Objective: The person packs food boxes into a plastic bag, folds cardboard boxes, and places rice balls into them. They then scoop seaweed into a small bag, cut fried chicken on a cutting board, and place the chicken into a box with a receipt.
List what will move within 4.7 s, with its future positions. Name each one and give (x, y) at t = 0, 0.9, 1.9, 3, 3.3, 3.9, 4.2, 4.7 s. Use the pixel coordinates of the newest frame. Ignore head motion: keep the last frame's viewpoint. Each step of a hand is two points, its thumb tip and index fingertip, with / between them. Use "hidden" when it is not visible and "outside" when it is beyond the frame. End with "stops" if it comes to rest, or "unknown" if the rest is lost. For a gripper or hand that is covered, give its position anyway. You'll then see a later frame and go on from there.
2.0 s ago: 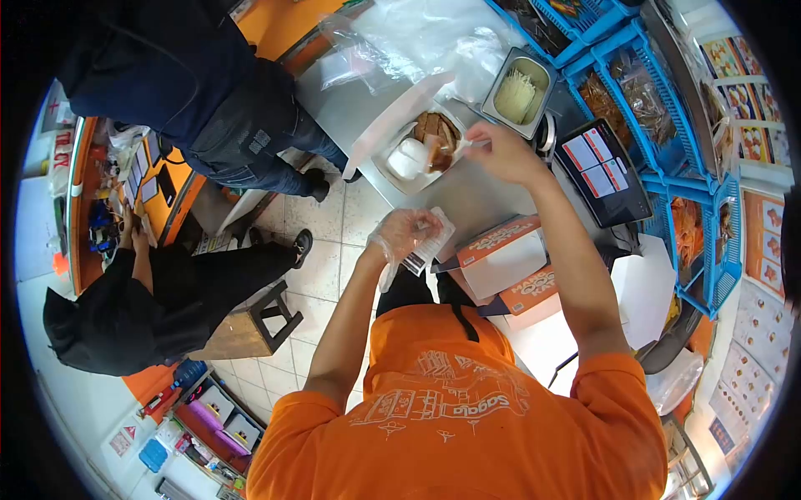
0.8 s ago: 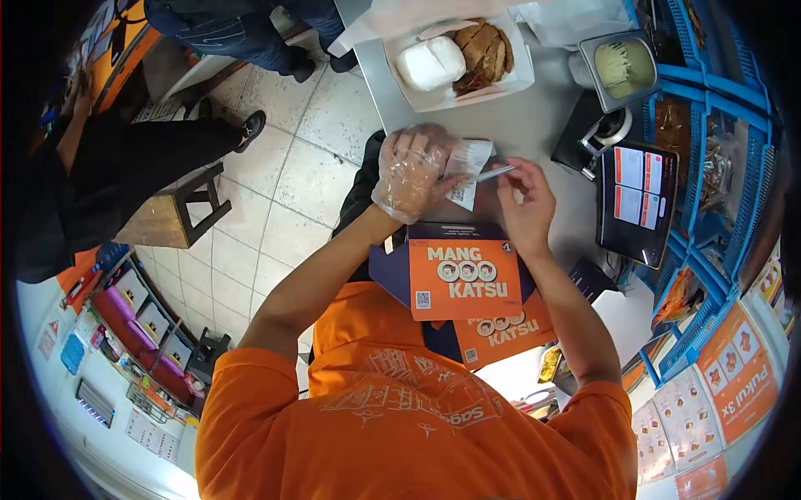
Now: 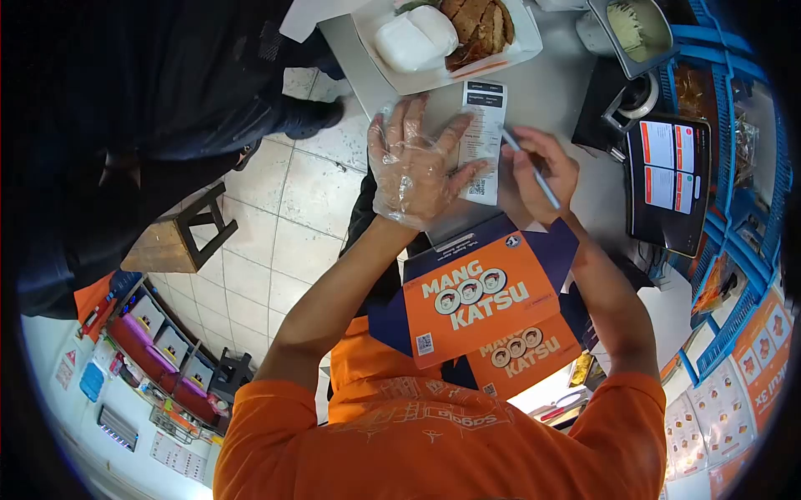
paper receipt with QR code: (482, 141) (484, 142) (526, 122) stops
wrapped white rice ball: hidden hidden hidden hidden hidden hidden (440, 466) (412, 499)
left hand: (482, 170)/(466, 119) (489, 175)/(472, 115) (401, 202)/(406, 216) (429, 458)/(428, 453) (411, 495)/(410, 494) outside outside outside
right hand: (519, 150)/(514, 138) (518, 148)/(520, 134) (517, 365)/(529, 359) (410, 489)/(410, 486) (413, 499)/outside outside (436, 477)/(443, 476) outside

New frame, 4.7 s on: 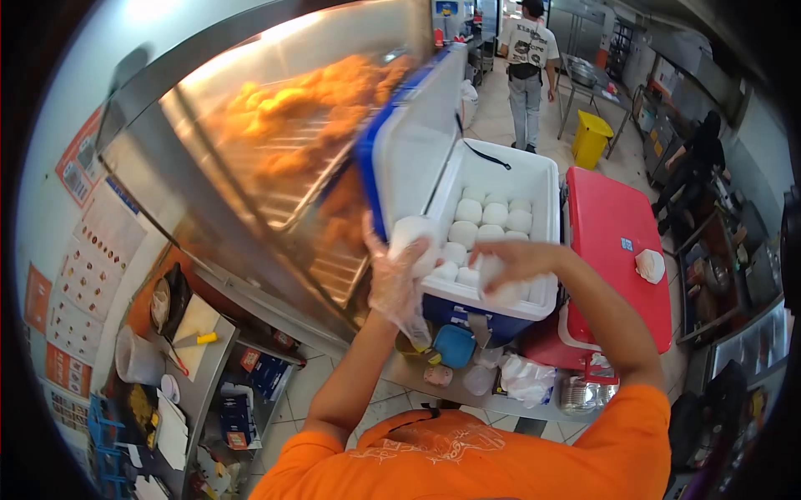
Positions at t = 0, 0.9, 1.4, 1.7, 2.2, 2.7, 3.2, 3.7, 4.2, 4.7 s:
wrapped white rice ball: (414, 242) (169, 482) outside outside (151, 497) (161, 497) (163, 499) hidden hidden hidden
wrapped white rice ball: (493, 270) (205, 443) (162, 489) (181, 489) (178, 489) (177, 492) (178, 492) (176, 493) hidden hidden
blue cooler lid: (411, 144) hidden hidden hidden hidden hidden hidden hidden (506, 265) (506, 265)
sliding glass warmer door: hidden hidden hidden hidden hidden hidden hidden hidden (150, 302) (177, 242)
left hand: (424, 240)/(374, 214) (164, 488)/(165, 479) outside outside (149, 494)/(149, 493) (160, 496)/(160, 497) outside/(160, 499) outside (122, 444)/(123, 440) (139, 319)/(140, 313)
right hand: (491, 297)/(474, 266) (187, 454)/(187, 449) (156, 494)/(146, 488) (173, 494)/(166, 492) (169, 495)/(162, 491) (169, 499)/(159, 491) (170, 498)/(161, 492) (168, 479)/(166, 478) (182, 345)/(165, 333) (192, 250)/(184, 230)

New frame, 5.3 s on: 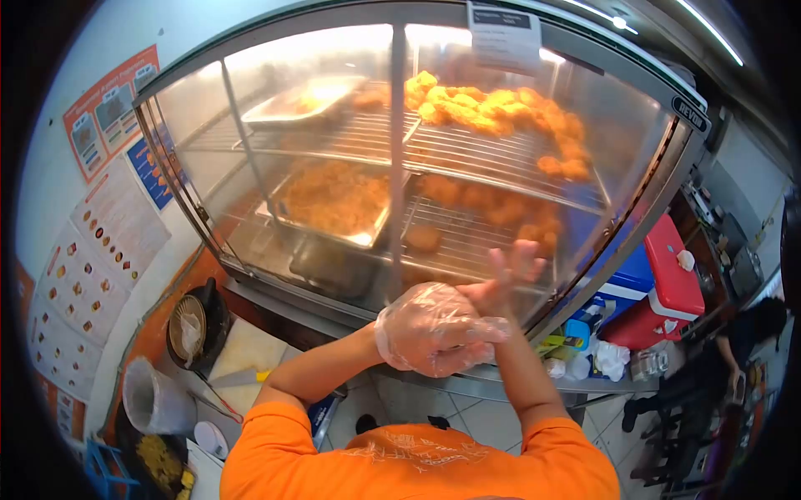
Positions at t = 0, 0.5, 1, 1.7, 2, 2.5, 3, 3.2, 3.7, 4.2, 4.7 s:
sliding glass warmer door: (507, 187) (301, 157) (301, 157) (301, 157) (301, 157) (329, 231) (355, 251) (355, 251) hidden hidden hidden
fried chicken cutlet: hidden hidden (494, 103) (525, 86) (523, 83) (389, 278) (227, 411) (221, 438) (234, 400) (223, 393) (221, 391)
fried chicken cutlet: hidden hidden hidden hidden hidden (424, 307) (240, 408) (235, 437) (244, 404) (240, 399) (237, 396)
red-handled metal tongs: (219, 403) (219, 403) (219, 403) (219, 403) (219, 403) (219, 403) (219, 403) (211, 397) (193, 328) (187, 291) (208, 346)
left hand: (481, 349)/(503, 333) (639, 187)/(617, 185) (510, 109)/(499, 107) (534, 94)/(533, 93) (527, 104)/(532, 78) (400, 313)/(384, 252) (233, 413)/(231, 399) (229, 444)/(226, 426) (240, 406)/(230, 390) (235, 397)/(216, 388) (240, 402)/(216, 388)
right hand: (458, 284)/(495, 247) (428, 394)/(426, 391) (468, 396)/(466, 392) (486, 398)/(483, 396) (462, 355)/(458, 345) (406, 267)/(409, 256) (254, 389)/(247, 379) (222, 416)/(210, 394) (203, 342)/(195, 325) (195, 306)/(199, 299) (213, 341)/(199, 325)

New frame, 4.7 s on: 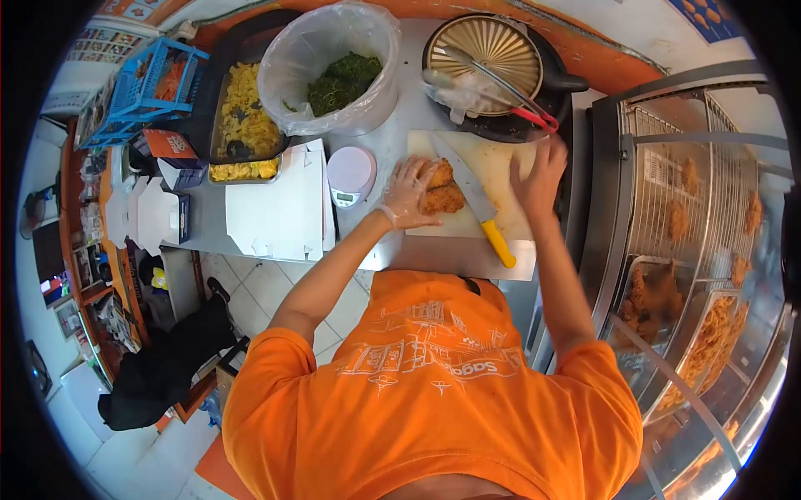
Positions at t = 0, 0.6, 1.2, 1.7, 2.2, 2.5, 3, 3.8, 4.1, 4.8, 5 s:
fried chicken cutlet: (437, 175) (444, 187) (439, 190) (436, 185) (434, 184) (436, 184) (433, 183) (427, 186) (440, 184) (358, 186) (197, 211)
yellow-handled knife: (474, 200) (470, 204) (446, 176) (435, 171) (430, 184) (427, 181) (428, 196) (447, 194) (483, 223) (517, 231) (519, 232)
left hand: (438, 217)/(437, 166) (448, 222)/(433, 173) (446, 219)/(428, 177) (433, 206)/(420, 176) (427, 205)/(412, 178) (424, 202)/(410, 175) (411, 198)/(409, 189) (407, 193)/(411, 159) (412, 195)/(468, 179) (380, 200)/(370, 165) (223, 219)/(211, 191)
right hand: (517, 157)/(534, 132) (491, 253)/(499, 247) (463, 218)/(472, 216) (450, 214)/(459, 208) (442, 232)/(452, 227) (439, 226)/(449, 224) (441, 244)/(451, 243) (450, 242)/(460, 241) (465, 267)/(467, 273) (501, 253)/(504, 251) (500, 251)/(507, 250)

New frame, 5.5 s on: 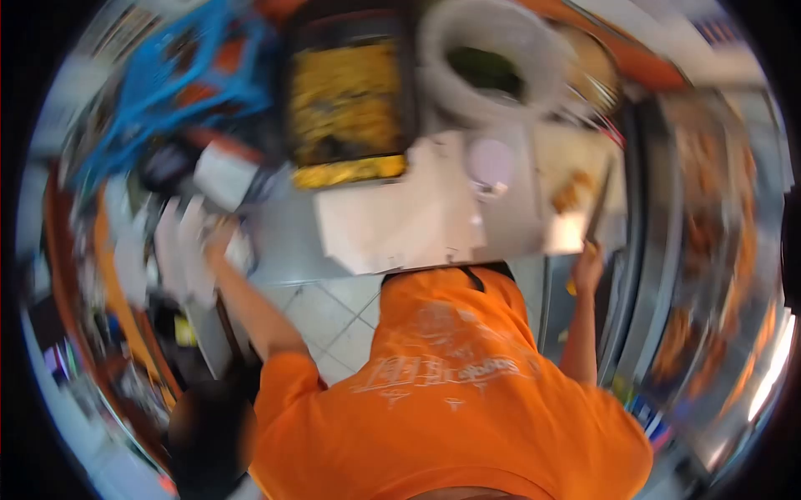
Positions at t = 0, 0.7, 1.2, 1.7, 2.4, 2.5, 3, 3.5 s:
orange cardboard food box: (170, 253) (170, 253) (170, 253) (170, 253) (170, 253) (177, 258) (180, 253) (128, 271)
fried chicken cutlet: (572, 192) (576, 198) (556, 192) (481, 208) (175, 236) (182, 229) (180, 237) (126, 264)
yellow-handled knife: (597, 212) (590, 183) (602, 215) stops
printed order receipt: hidden hidden hidden (538, 225) (129, 256) (121, 263) (118, 252) (127, 248)
left hand: (237, 235)/(226, 220) (563, 211)/(587, 201) (556, 201)/(563, 190) (509, 216)/(497, 194) (181, 231)/(185, 227) (187, 227)/(183, 225) (188, 231)/(191, 230) (112, 242)/(129, 221)
right hand: (585, 244)/(590, 243) (583, 214)/(581, 211) unknown

